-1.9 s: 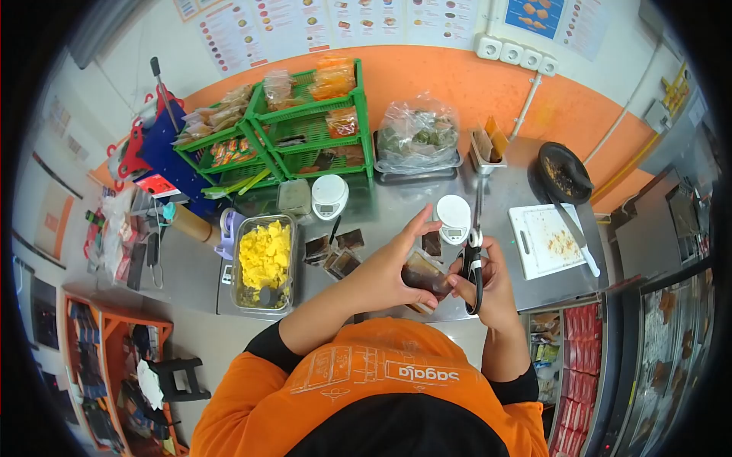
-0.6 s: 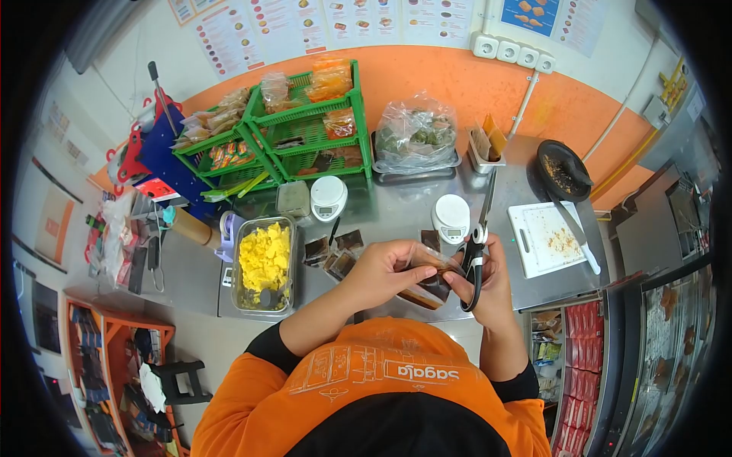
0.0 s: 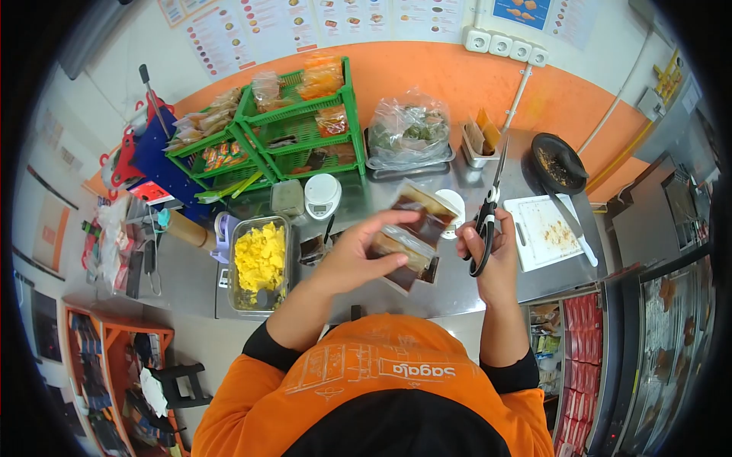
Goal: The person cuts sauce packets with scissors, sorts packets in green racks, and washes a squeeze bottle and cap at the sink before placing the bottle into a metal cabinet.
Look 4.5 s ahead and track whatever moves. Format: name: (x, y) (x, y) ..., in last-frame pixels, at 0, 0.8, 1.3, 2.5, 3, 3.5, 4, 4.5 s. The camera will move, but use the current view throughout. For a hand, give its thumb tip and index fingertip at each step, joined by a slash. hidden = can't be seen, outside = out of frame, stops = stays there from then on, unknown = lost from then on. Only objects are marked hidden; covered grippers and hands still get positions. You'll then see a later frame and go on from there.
black-handled scissors: (493, 197) (459, 287) (454, 284) (450, 287) (446, 286) (444, 287) (443, 290) (436, 291)
strip of brown sauce packets: (412, 236) (407, 242) hidden (412, 250) (414, 252) (412, 255) (412, 258) (407, 262)
left hand: (405, 264)/(414, 221) (402, 281)/(410, 221) unknown
right hand: (466, 231)/(483, 211) (473, 318)/(460, 290) (468, 315)/(457, 287) (467, 321)/(451, 288) (467, 326)/(451, 289) (466, 333)/(450, 289) (463, 334)/(446, 290) (456, 334)/(442, 295)

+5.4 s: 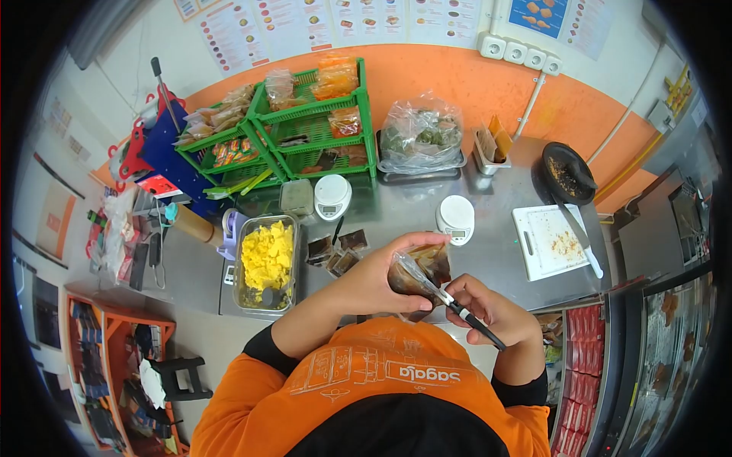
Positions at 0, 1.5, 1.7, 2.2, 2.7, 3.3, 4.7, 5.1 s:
black-handled scissors: (447, 299) (445, 297) (445, 297) (440, 294) (440, 298) (438, 303) (438, 312) (435, 310)
strip of brown sauce packets: (420, 272) (423, 282) (423, 288) (420, 298) (416, 308) (413, 315) (414, 321) (408, 322)
left hand: (428, 309)/(443, 242) (414, 261)/(425, 263) (414, 263)/(425, 270) (409, 270)/(420, 276) (409, 275)/(419, 280) (414, 288)/(422, 288) (424, 289)/(422, 295) (419, 294)/(419, 297)
right hand: (467, 346)/(447, 298) (467, 345)/(444, 299) (469, 344)/(445, 298) (465, 341)/(447, 297) (460, 345)/(443, 303) (453, 349)/(446, 312) (457, 370)/(441, 314) (457, 363)/(435, 319)

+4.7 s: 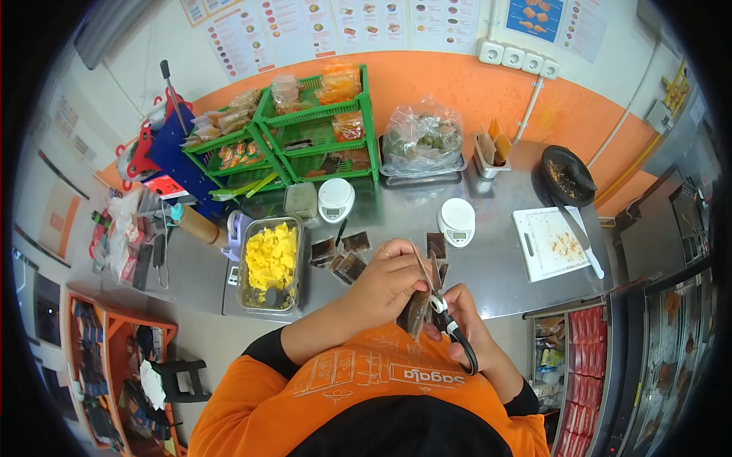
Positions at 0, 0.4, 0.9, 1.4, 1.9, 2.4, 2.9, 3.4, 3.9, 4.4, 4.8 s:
black-handled scissors: (438, 302) (434, 301) (501, 256) (486, 274) stops
strip of brown sauce packets: (414, 312) (409, 313) (403, 273) (412, 284) (419, 270) (423, 266) (433, 279) (424, 284) (416, 286) (409, 288) (402, 285)
left hand: (424, 280)/(422, 287) (419, 285)/(419, 289) (394, 257)/(394, 260) (412, 267)/(408, 276) (427, 266)/(422, 263) (429, 272)/(419, 250) (430, 278)/(427, 261) (421, 290)/(416, 271) (404, 282)/(406, 277) (396, 282)/(394, 280) (401, 288)/(399, 283)
right hand: (456, 357)/(441, 305) (457, 349)/(435, 311) (491, 279)/(509, 268) (479, 291)/(486, 287) (470, 290)/(484, 287) (450, 291)/(459, 278) (433, 285)/(443, 280) (430, 289)/(439, 288) (440, 287)/(444, 284) (412, 290)/(416, 280) (406, 293)/(409, 282)

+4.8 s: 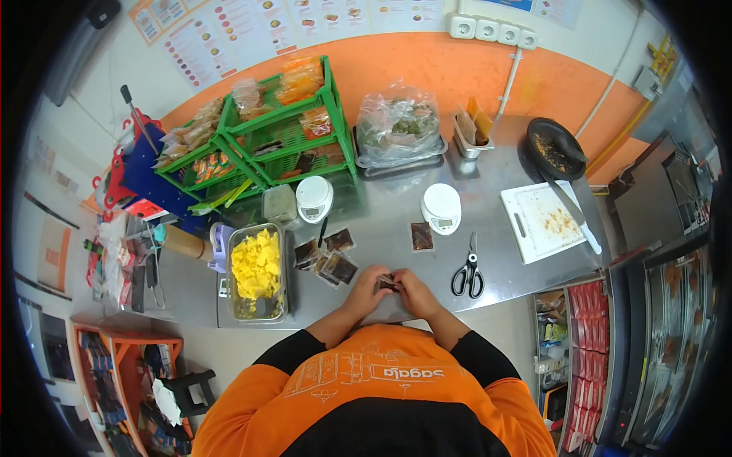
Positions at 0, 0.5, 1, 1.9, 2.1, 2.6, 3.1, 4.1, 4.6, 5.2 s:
strip of brown sauce packets: (388, 282) (395, 284) (394, 284) (396, 289) (393, 285) (366, 277) (278, 137) hidden hidden hidden
brown sauce packet: (422, 236) (419, 236) (399, 249) hidden hidden hidden hidden hidden hidden hidden
left hand: (388, 286)/(385, 280) (388, 288)/(388, 282) (385, 287)/(383, 281) (385, 286)/(383, 284) (386, 286)/(384, 283) (355, 269)/(351, 267) (214, 241)/(208, 227) (226, 266)/(223, 252) (244, 177)/(240, 162) (275, 122)/(268, 111)
right hand: (394, 290)/(396, 279) (426, 242)/(433, 238) (404, 251)/(416, 250) (395, 296)/(398, 283) (395, 297)/(401, 280) (362, 286)/(365, 265) (285, 146)/(278, 130) (290, 126)/(297, 126) (275, 133)/(280, 130) (281, 120)/(279, 114)

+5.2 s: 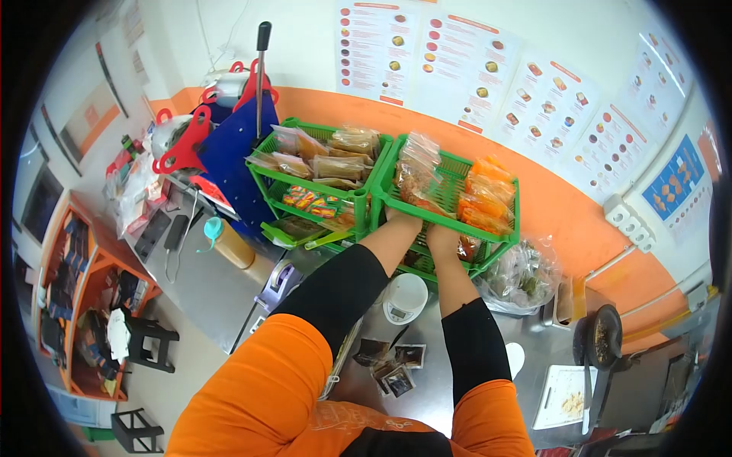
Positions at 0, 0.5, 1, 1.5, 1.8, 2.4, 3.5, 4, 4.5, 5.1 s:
brown sauce packet: (409, 355) (409, 355) (409, 355) (409, 355) (409, 355) (409, 354) (395, 367) (393, 366) hidden hidden
small stack of brown sauce packets: (395, 379) (395, 379) (395, 379) (395, 379) (395, 379) (395, 379) (386, 381) (385, 375) (396, 370) (445, 274)
left hand: (419, 202)/(415, 181) (415, 198)/(416, 179) (409, 206)/(413, 189) (406, 242)/(410, 230) (412, 242)/(412, 214) (420, 254)/(413, 216) (410, 252)/(410, 222) (409, 251)/(411, 220) (401, 240)/(406, 214) (401, 243)/(412, 213)
right hand: (432, 212)/(432, 202) (434, 219)/(433, 207) (432, 212)/(433, 200) (417, 215)/(419, 201) (411, 226)/(410, 213) (414, 349)/(417, 336) (385, 391)/(391, 381) (385, 379)/(397, 364) (396, 375)/(415, 359) (434, 281)/(436, 263)

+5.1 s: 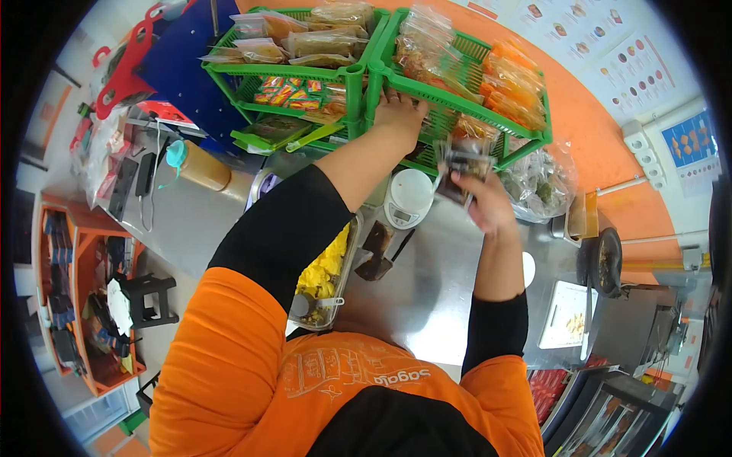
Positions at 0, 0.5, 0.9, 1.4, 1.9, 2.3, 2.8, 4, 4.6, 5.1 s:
small stack of brown sauce packets: (463, 171) (433, 123) hidden hidden hidden hidden hidden hidden hidden hidden
left hand: (404, 134)/(417, 99) (405, 128)/(416, 107) (406, 127)/(411, 98) (400, 166)/(407, 130) (335, 188)/(343, 152) (292, 224)/(292, 189) (323, 237)/(330, 203) (212, 300)/(202, 276) (221, 300)/(211, 277) (224, 290)/(215, 266)
right hand: (453, 180)/(453, 157) (446, 108)/(452, 92) (417, 81)/(424, 79) (445, 63)/(430, 53) (388, 223)/(397, 210) (376, 251)/(382, 237) (375, 267)/(379, 253) (419, 64)/(429, 56) (403, 68)/(414, 57) (443, 191)/(443, 189)

